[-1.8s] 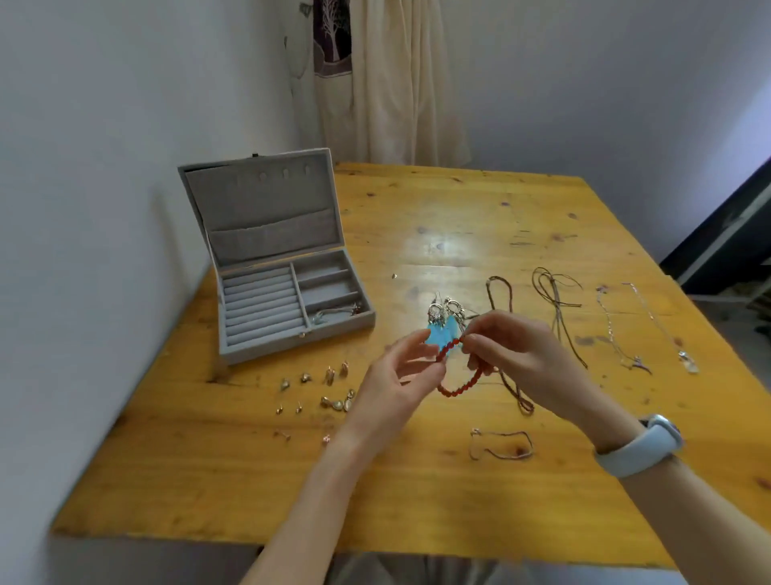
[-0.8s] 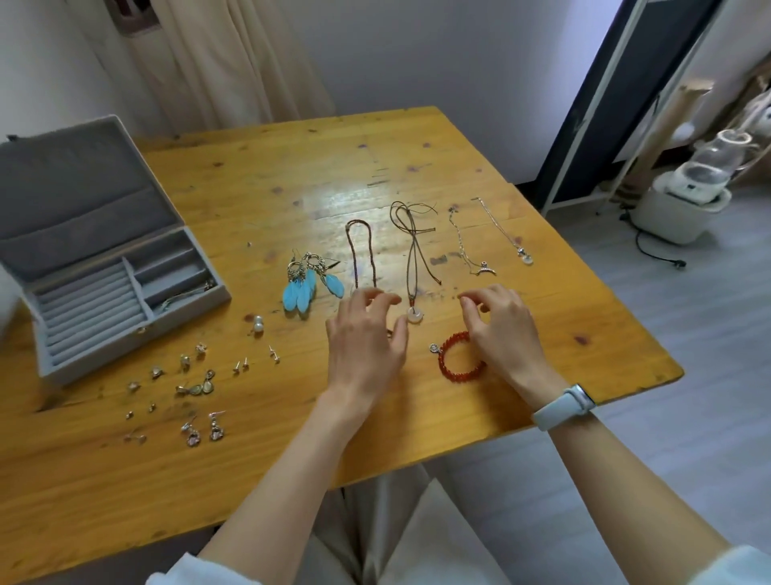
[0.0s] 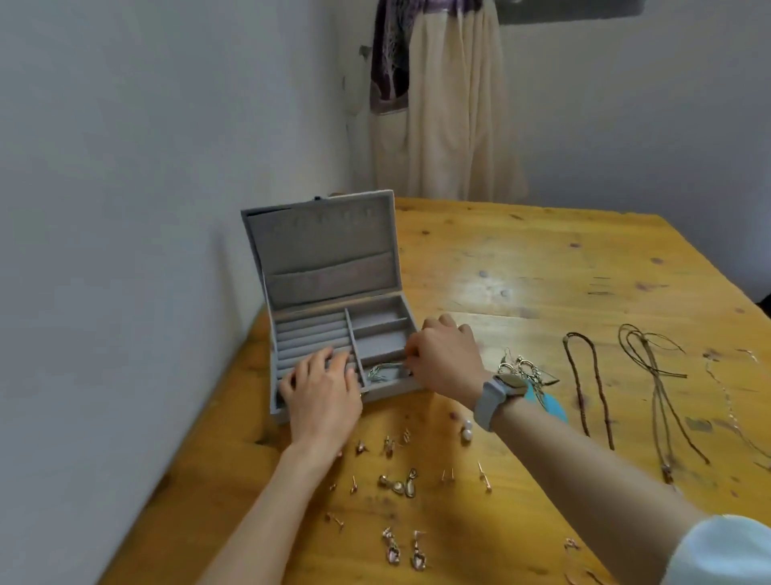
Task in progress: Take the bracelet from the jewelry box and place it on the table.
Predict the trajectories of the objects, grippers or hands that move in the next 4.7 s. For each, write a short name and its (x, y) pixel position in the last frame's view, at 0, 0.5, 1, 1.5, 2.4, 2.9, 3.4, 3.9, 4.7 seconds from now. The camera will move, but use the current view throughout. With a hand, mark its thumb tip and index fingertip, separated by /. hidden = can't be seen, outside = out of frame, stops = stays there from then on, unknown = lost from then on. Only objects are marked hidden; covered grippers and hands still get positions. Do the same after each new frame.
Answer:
cream cord bracelet: (385, 370) (409, 313) (496, 428) outside outside outside stops
thin silver bangle: hidden (391, 366) (391, 366) hidden hidden hidden hidden (404, 363) (490, 463)
left hand: (347, 362)/(345, 342) (342, 357)/(344, 337) (481, 422)/(489, 415) outside outside (530, 393)/(530, 382) (343, 368)/(332, 347) (338, 369)/(330, 346) (457, 436)/(495, 448)
right hand: (413, 346)/(407, 348) (418, 298)/(415, 301) (502, 404)/(498, 406) outside outside (622, 404)/(606, 371) (383, 362)/(386, 361) (403, 360)/(401, 365) (510, 440)/(514, 451)

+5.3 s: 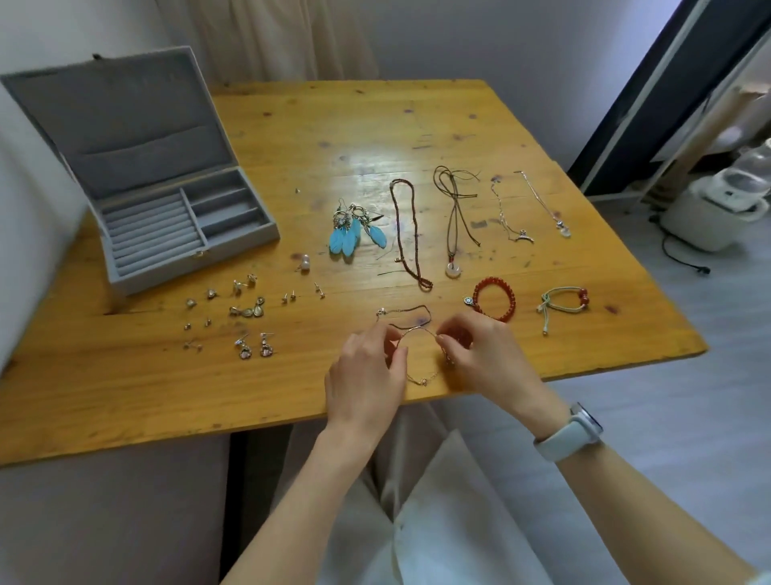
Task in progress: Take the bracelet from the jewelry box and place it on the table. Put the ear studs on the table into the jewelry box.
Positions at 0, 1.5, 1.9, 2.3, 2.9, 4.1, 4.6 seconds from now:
round grey ear stud: (190, 303) hidden (188, 301) (144, 260) hidden hidden (108, 217)
round grey ear stud: (211, 294) hidden (207, 292) (189, 247) (175, 205) (126, 206) (119, 215)
left hand: (402, 338)/(397, 326) (194, 258)/(201, 239) (180, 298)/(179, 281) (138, 253)/(147, 247) (103, 205)/(114, 204) (103, 233)/(100, 213) (106, 238)/(80, 217)
right hand: (437, 334)/(434, 336) (283, 255)/(270, 247) (200, 283)/(195, 273) (186, 241)/(181, 237) (176, 205)/(168, 201) (128, 202)/(126, 201) (115, 210)/(119, 201)

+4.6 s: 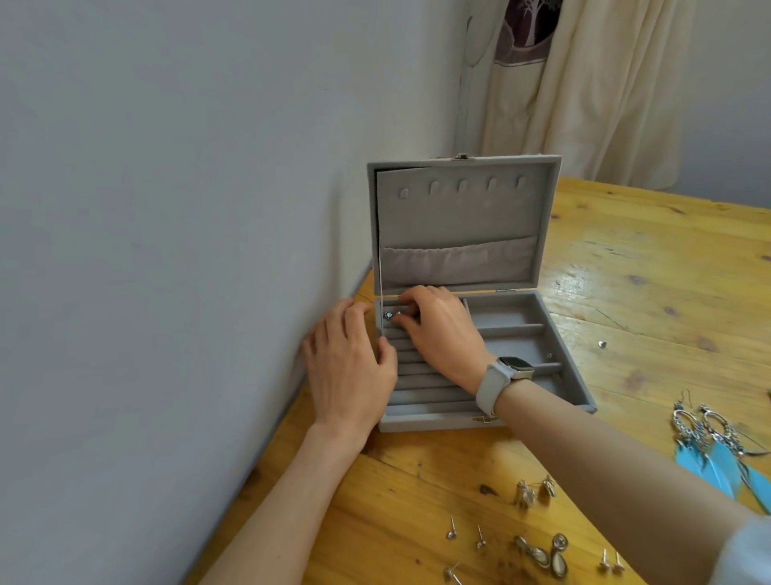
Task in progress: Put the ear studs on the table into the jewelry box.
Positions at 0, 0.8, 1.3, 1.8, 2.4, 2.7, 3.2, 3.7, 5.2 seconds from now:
flower ear stud: (524, 493) (524, 493) (530, 489) (436, 350) (424, 313) (419, 299) (420, 310) (419, 313) (424, 318)
flower ear stud: (547, 489) (547, 489) (545, 484) (518, 394) (480, 330) (459, 310) (429, 309) (428, 313) (433, 318)
left hand: (380, 341)/(366, 312) (445, 416)/(448, 396) (547, 501)/(532, 458) (440, 351)/(442, 325) (418, 300)/(426, 294) (413, 312)/(421, 297) (404, 334)/(408, 317) (400, 339)/(401, 331) (458, 533)/(464, 511)
right hand: (396, 309)/(400, 296) (512, 399)/(492, 387) (545, 485)/(532, 454) (517, 396)/(512, 385) (480, 328)/(475, 309) (458, 310)/(457, 295) (432, 309)/(430, 298) (426, 314)/(429, 296) (477, 538)/(472, 520)

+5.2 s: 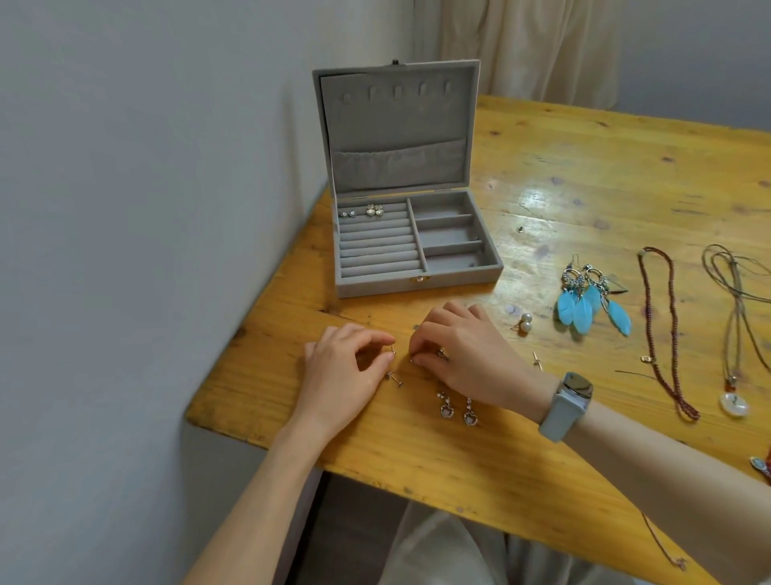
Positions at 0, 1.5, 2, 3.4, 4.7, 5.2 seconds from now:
small silver ear stud: (393, 350) (394, 210) stops
small silver ear stud: (412, 357) (413, 206) (403, 212) stops
teardrop earring: (448, 360) (448, 360) (448, 360) (448, 360) (364, 237) (352, 260)
teardrop earring: (465, 361) (465, 361) (465, 361) (465, 361) (452, 263) (381, 264)
left hand: (393, 348)/(398, 335) (391, 194)/(388, 198) (375, 227)/(381, 218) (394, 240)/(403, 221) (365, 228)/(370, 218) (354, 248)/(358, 246)
right hand: (408, 350)/(406, 344) (419, 201)/(410, 205) (409, 204)/(396, 211) (440, 236)/(422, 228) (455, 257)/(441, 248) (377, 249)/(380, 254)

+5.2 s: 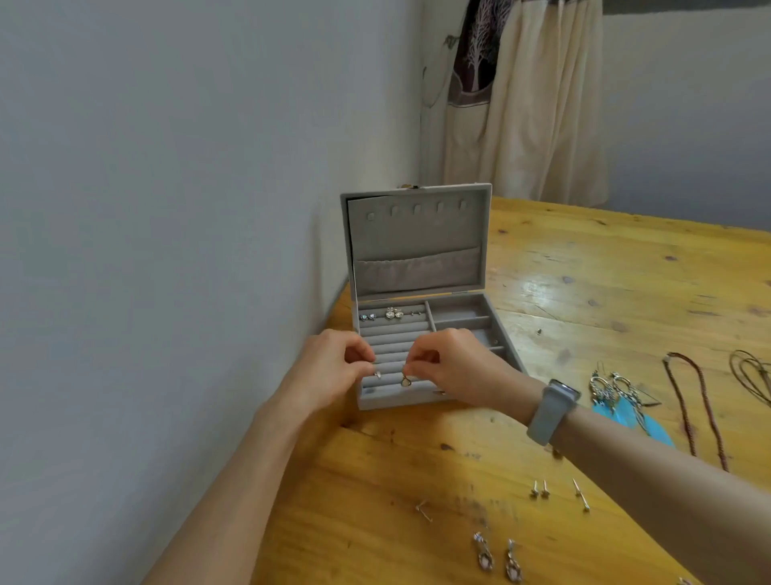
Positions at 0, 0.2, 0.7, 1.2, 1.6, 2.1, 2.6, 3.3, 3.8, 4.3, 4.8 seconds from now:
teardrop earring: (375, 372) (374, 347) (375, 350) (374, 339) (373, 335) (375, 334) (373, 332) stops
teardrop earring: (406, 379) (398, 353) (398, 356) (388, 343) (384, 335) (384, 333) stops
tiny ear stud: (534, 491) (534, 491) (534, 491) (534, 491) (534, 491) (534, 491) (534, 491) (534, 491) (532, 483) (491, 443) (400, 315)
tiny ear stud: (545, 491) (545, 491) (545, 491) (545, 491) (545, 491) (545, 491) (545, 491) (545, 491) (546, 484) (537, 453) (446, 329)
left hand: (377, 360)/(382, 358) (375, 330)/(379, 332) (375, 325)/(379, 330) (372, 309)/(373, 304) (368, 307)/(368, 298) (362, 340)/(367, 326) (361, 331)/(365, 314) (464, 486)/(470, 466) (540, 477)/(537, 456) (497, 440)/(503, 440) (396, 308)/(394, 305)
right hand: (402, 363)/(403, 366) (394, 338)/(392, 343) (389, 338)/(390, 341) (382, 317)/(375, 324) (381, 310)/(373, 311) (390, 323)/(377, 319) (395, 324)/(377, 306) (553, 491)/(542, 474) (540, 481)/(537, 460) (542, 444)/(533, 445) (454, 329)/(443, 326)

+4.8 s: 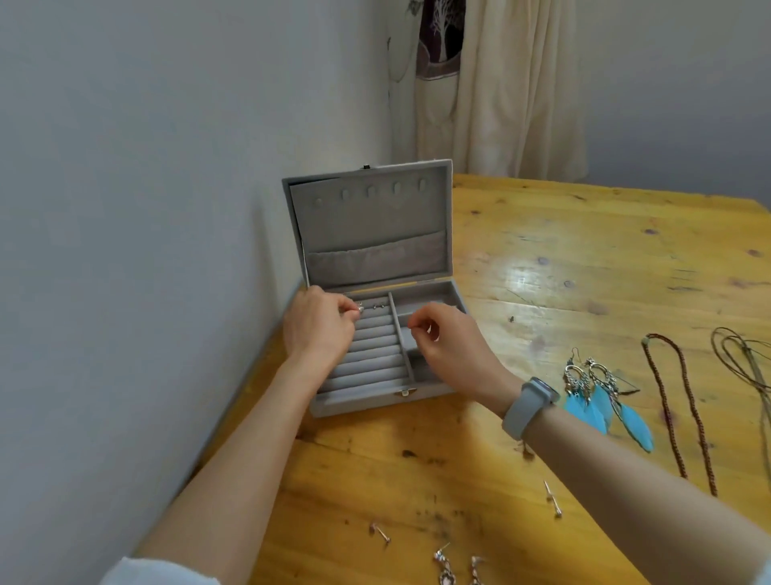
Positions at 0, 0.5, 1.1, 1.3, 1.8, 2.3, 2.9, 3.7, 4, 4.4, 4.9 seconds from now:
tiny ear stud: (407, 323) (389, 305) (359, 312) (361, 315) (360, 317) (362, 318) (362, 318) (362, 318) (362, 318) (362, 318) hidden
pearl ear stud: (528, 447) (528, 447) (528, 447) (528, 447) (528, 447) (528, 447) (528, 447) (605, 421) (603, 412) (452, 348) (398, 305)
pearl ear stud: (532, 437) (532, 437) (532, 437) (532, 437) (532, 437) (532, 437) (532, 437) (512, 417) (504, 409) (353, 337) (374, 311)
left hand: (354, 302)/(353, 299) (353, 300)/(348, 300) (340, 333)/(347, 317) (341, 333)/(346, 320) (343, 335)/(343, 325) (347, 368)/(352, 339) (440, 534)/(438, 498) (554, 457)/(544, 411) (507, 412)/(510, 393) (352, 336)/(355, 320) (371, 307)/(370, 293)
right hand: (415, 323)/(404, 320) (394, 304)/(384, 296) (366, 308)/(364, 311) (368, 308)/(363, 307) (381, 322)/(365, 313) (438, 339)/(415, 324) (587, 482)/(571, 454) (606, 421)/(605, 415) (602, 413)/(596, 401) (454, 348)/(444, 342) (399, 300)/(396, 293)

